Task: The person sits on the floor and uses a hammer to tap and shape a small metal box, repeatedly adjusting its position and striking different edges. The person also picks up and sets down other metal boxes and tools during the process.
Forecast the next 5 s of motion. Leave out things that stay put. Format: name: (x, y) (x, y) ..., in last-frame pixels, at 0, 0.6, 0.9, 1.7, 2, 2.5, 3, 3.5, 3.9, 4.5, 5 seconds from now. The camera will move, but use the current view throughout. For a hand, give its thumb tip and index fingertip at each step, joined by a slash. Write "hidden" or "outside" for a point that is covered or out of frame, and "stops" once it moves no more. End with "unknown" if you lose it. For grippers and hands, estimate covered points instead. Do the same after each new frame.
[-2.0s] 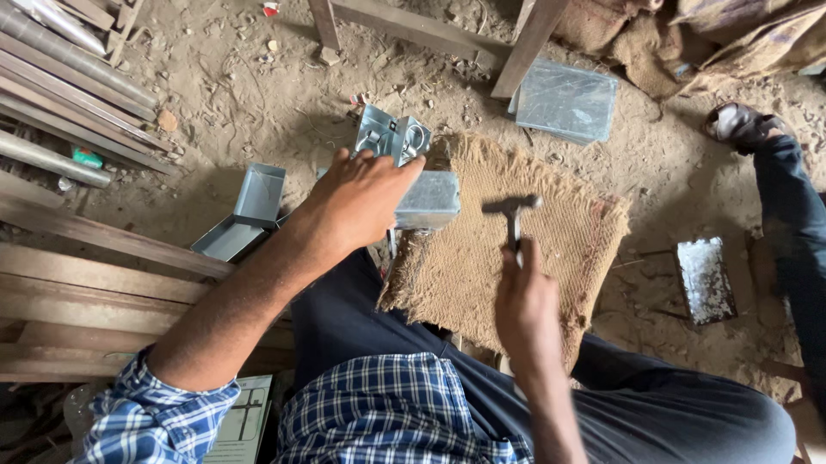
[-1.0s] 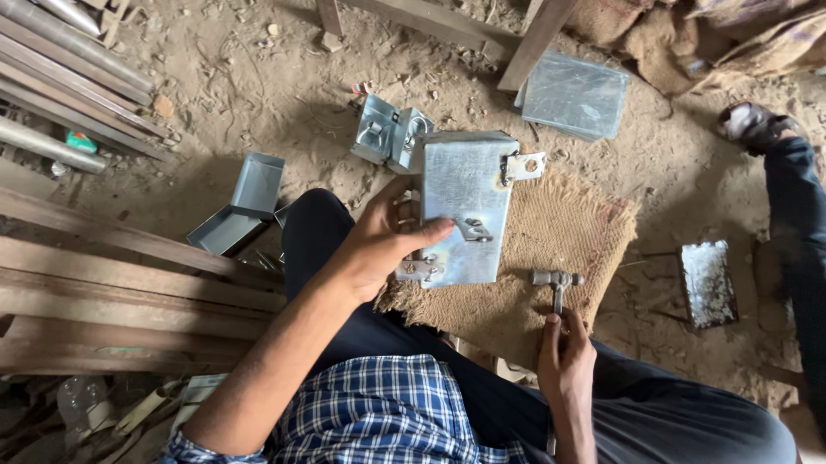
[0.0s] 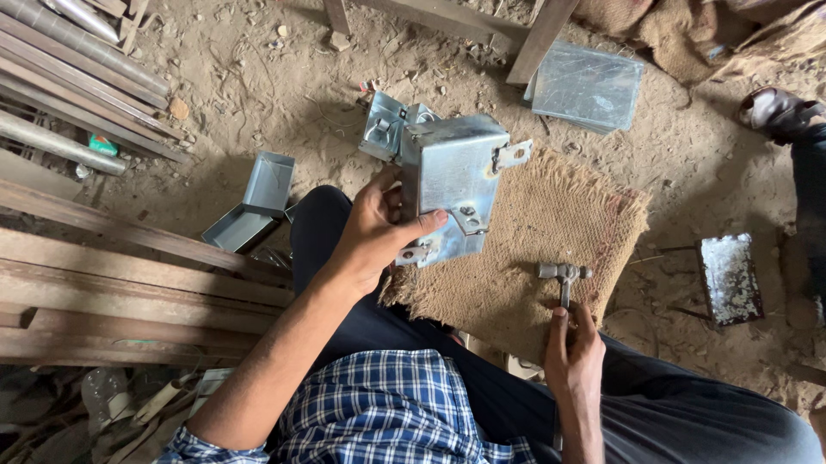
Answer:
metal box with welded tabs: (452, 188) (394, 175) (414, 180) (406, 180) (407, 181) (427, 166) (428, 169) (462, 168) (486, 179) (491, 178) (484, 187)
ball-peen hammer: (564, 291) (561, 304) (542, 286) (489, 231) (531, 260) (551, 254) (549, 252) (548, 253) (548, 255) (546, 253) (573, 264)
left hand: (441, 224)/(428, 182) (415, 215)/(389, 206) (414, 220)/(390, 203) (412, 221)/(391, 211) (414, 219)/(388, 215) (417, 203)/(392, 170) (411, 209)/(400, 150) (435, 210)/(424, 170) (499, 232)/(473, 207) (481, 244)/(474, 136) (499, 241)/(452, 154)
right hand: (563, 309)/(553, 309) (567, 333)/(567, 302) (546, 326)/(560, 288) (502, 275)/(501, 245) (531, 302)/(543, 271) (546, 296)/(560, 263) (543, 292)/(558, 263) (538, 291)/(555, 261) (538, 291)/(557, 262) (536, 292)/(552, 260) (556, 316)/(577, 281)

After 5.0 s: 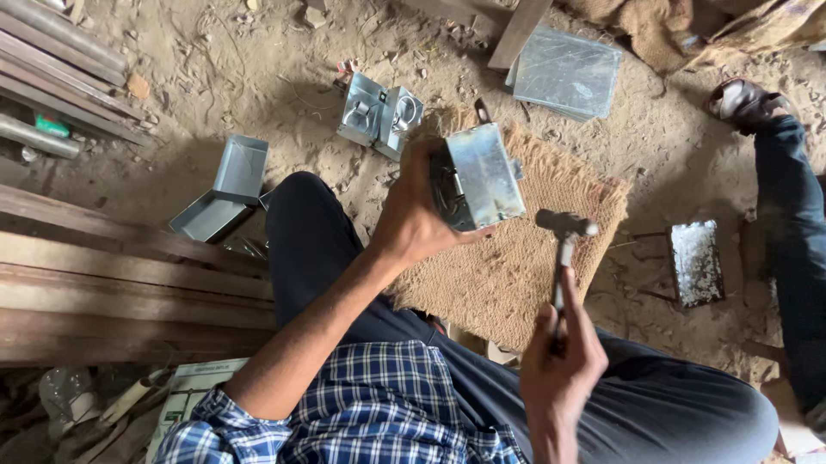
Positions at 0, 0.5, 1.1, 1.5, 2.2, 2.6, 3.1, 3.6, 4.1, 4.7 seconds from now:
metal box with welded tabs: (475, 178) (479, 184) (457, 162) (440, 187) (442, 186) (475, 202) (469, 201) (469, 197) stops
ball-peen hammer: (564, 255) (561, 256) (583, 299) (562, 299) (500, 240) (513, 239) (519, 248) (642, 261) (570, 251) (599, 263)
left hand: (490, 233)/(442, 144) (499, 230)/(452, 150) (483, 192)/(433, 131) (436, 169)/(396, 180) (384, 159)/(380, 150) (425, 202)/(407, 185) (447, 224)/(412, 152) (402, 214)/(408, 172) (400, 209)/(410, 174) (407, 213)/(411, 172)
right hand: (547, 307)/(568, 272) (566, 327)/(579, 282) (563, 355)/(595, 321) (545, 355)/(575, 320) (508, 301)/(515, 259) (518, 299)/(526, 260) (521, 309)/(534, 268) (603, 325)/(629, 296) (563, 324)/(577, 290) (565, 331)/(571, 306)

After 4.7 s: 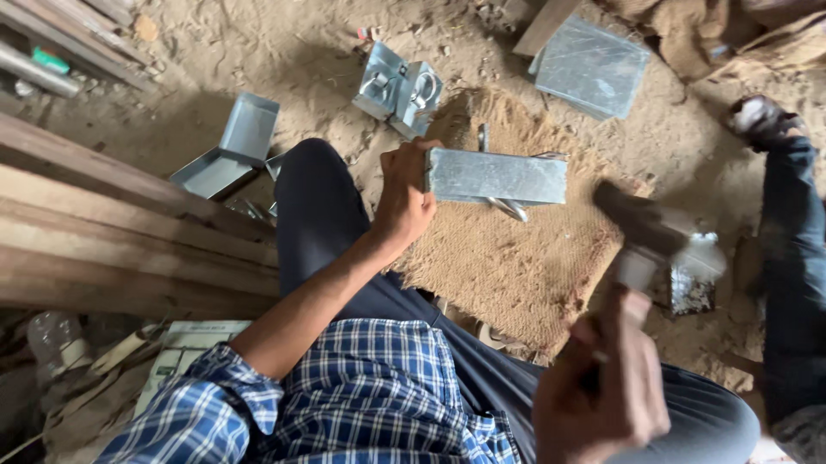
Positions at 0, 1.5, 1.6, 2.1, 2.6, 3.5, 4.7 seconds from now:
metal box with welded tabs: (497, 178) (503, 174) (503, 180) (507, 175) (502, 172) (502, 164) (501, 199)
ball-peen hammer: (638, 262) (504, 226) (503, 239) (511, 227) (647, 295) (531, 288) (502, 256)
left hand: (426, 190)/(438, 148) (427, 191)/(441, 145) (434, 187)/(444, 146) (434, 190)/(445, 146) (430, 183)/(440, 141) (430, 164)/(431, 130) (443, 204)/(446, 172)
right hand: (591, 326)/(604, 301) (517, 288)/(527, 260) (510, 290)/(518, 256) (510, 289)/(509, 274) (583, 329)/(616, 303) (533, 342)/(543, 304) (499, 313)/(499, 316)

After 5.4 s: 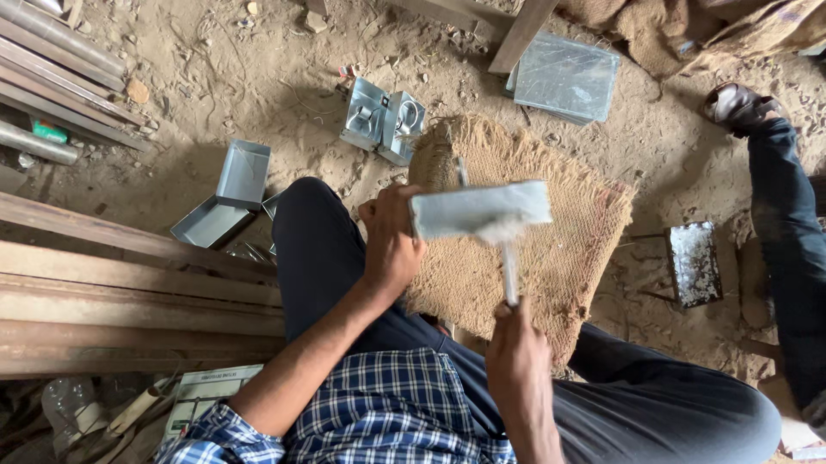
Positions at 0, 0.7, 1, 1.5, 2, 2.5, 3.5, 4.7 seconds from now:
metal box with welded tabs: (480, 209) (477, 205) (477, 206) (478, 205) (479, 203) (477, 201) (483, 206) (476, 179)
ball-peen hammer: (508, 264) (633, 282) (684, 314) (621, 266) (580, 263) (571, 269) (608, 339) (579, 259)
left hand: (424, 223)/(420, 192) (412, 226)/(416, 191) (417, 226)/(418, 192) (416, 228)/(419, 197) (417, 225)/(415, 191) (416, 228)/(412, 192) (420, 227)/(416, 194) (416, 179)/(419, 151)
right hand: (516, 312)/(514, 309) (580, 328)/(569, 328) (627, 365)/(606, 357) (599, 331)/(582, 341) (575, 334)/(561, 341) (560, 343)/(551, 352) (550, 359)/(541, 361) (573, 299)/(549, 309)

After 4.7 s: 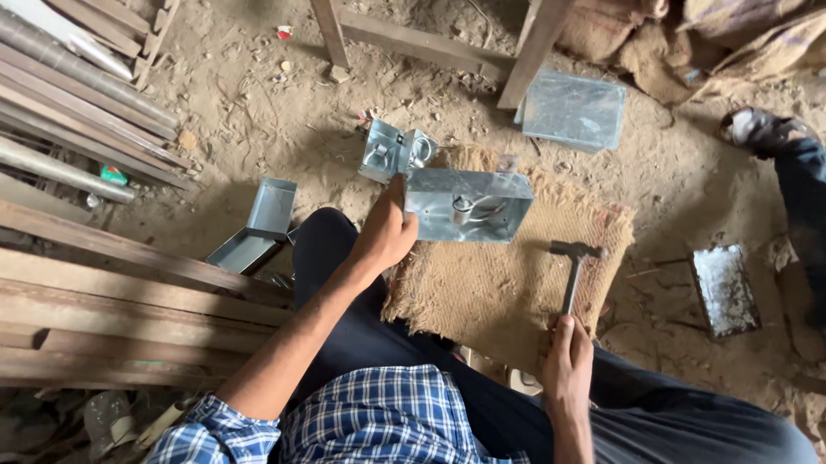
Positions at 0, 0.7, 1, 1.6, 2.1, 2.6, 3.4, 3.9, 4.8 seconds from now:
metal box with welded tabs: (467, 206) (486, 206) (482, 206) (457, 184) (489, 209) (489, 212) (485, 222) (489, 224) (495, 217)
ball-peen hammer: (573, 280) (566, 284) (564, 281) (566, 282) (569, 282) (569, 283) (752, 306) (584, 286) (549, 286)
left hand: (412, 208)/(414, 183) (482, 216)/(473, 153) (476, 207)/(467, 161) (456, 191)/(438, 158) (471, 217)/(455, 195) (471, 220)/(460, 194) (469, 232)/(455, 209) (474, 233)/(460, 215) (479, 229)/(465, 207)
right hand: (569, 320)/(547, 331) (548, 314)/(537, 321) (543, 315)/(538, 332) (544, 314)/(538, 327) (546, 314)/(542, 329) (545, 315)/(539, 324) (644, 372)/(622, 367) (577, 348)/(565, 359) (546, 324)/(528, 341)

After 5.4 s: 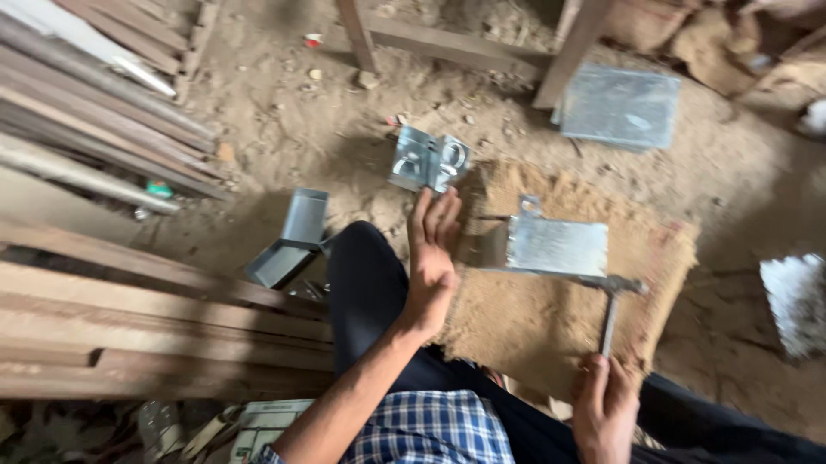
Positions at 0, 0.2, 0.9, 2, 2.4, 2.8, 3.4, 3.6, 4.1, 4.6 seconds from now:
metal box with welded tabs: (542, 246) (542, 246) (542, 246) (526, 330) (524, 330) (502, 324) (522, 316) (514, 322) (521, 306) (546, 275)
ball-peen hammer: (609, 317) (613, 315) (611, 318) (611, 315) (617, 312) (620, 310) (633, 309) (614, 308) (609, 317) (604, 311)
left hand: (452, 276)/(426, 186) (350, 251)/(407, 193) (465, 258)/(457, 217) (497, 373)/(503, 374) (469, 364)/(474, 357) (433, 340)/(427, 337) (500, 343)/(516, 298) (499, 331)/(502, 320) (490, 301)/(496, 287) (532, 271)/(536, 256)
right hand: (601, 358)/(582, 366) (605, 355)/(584, 365) (604, 359)/(582, 376) (601, 363)/(577, 374) (614, 353)/(588, 369) (615, 353)/(586, 362) (612, 346)/(597, 348) (600, 351)/(594, 343) (597, 348)/(586, 368) (596, 351)/(575, 357)

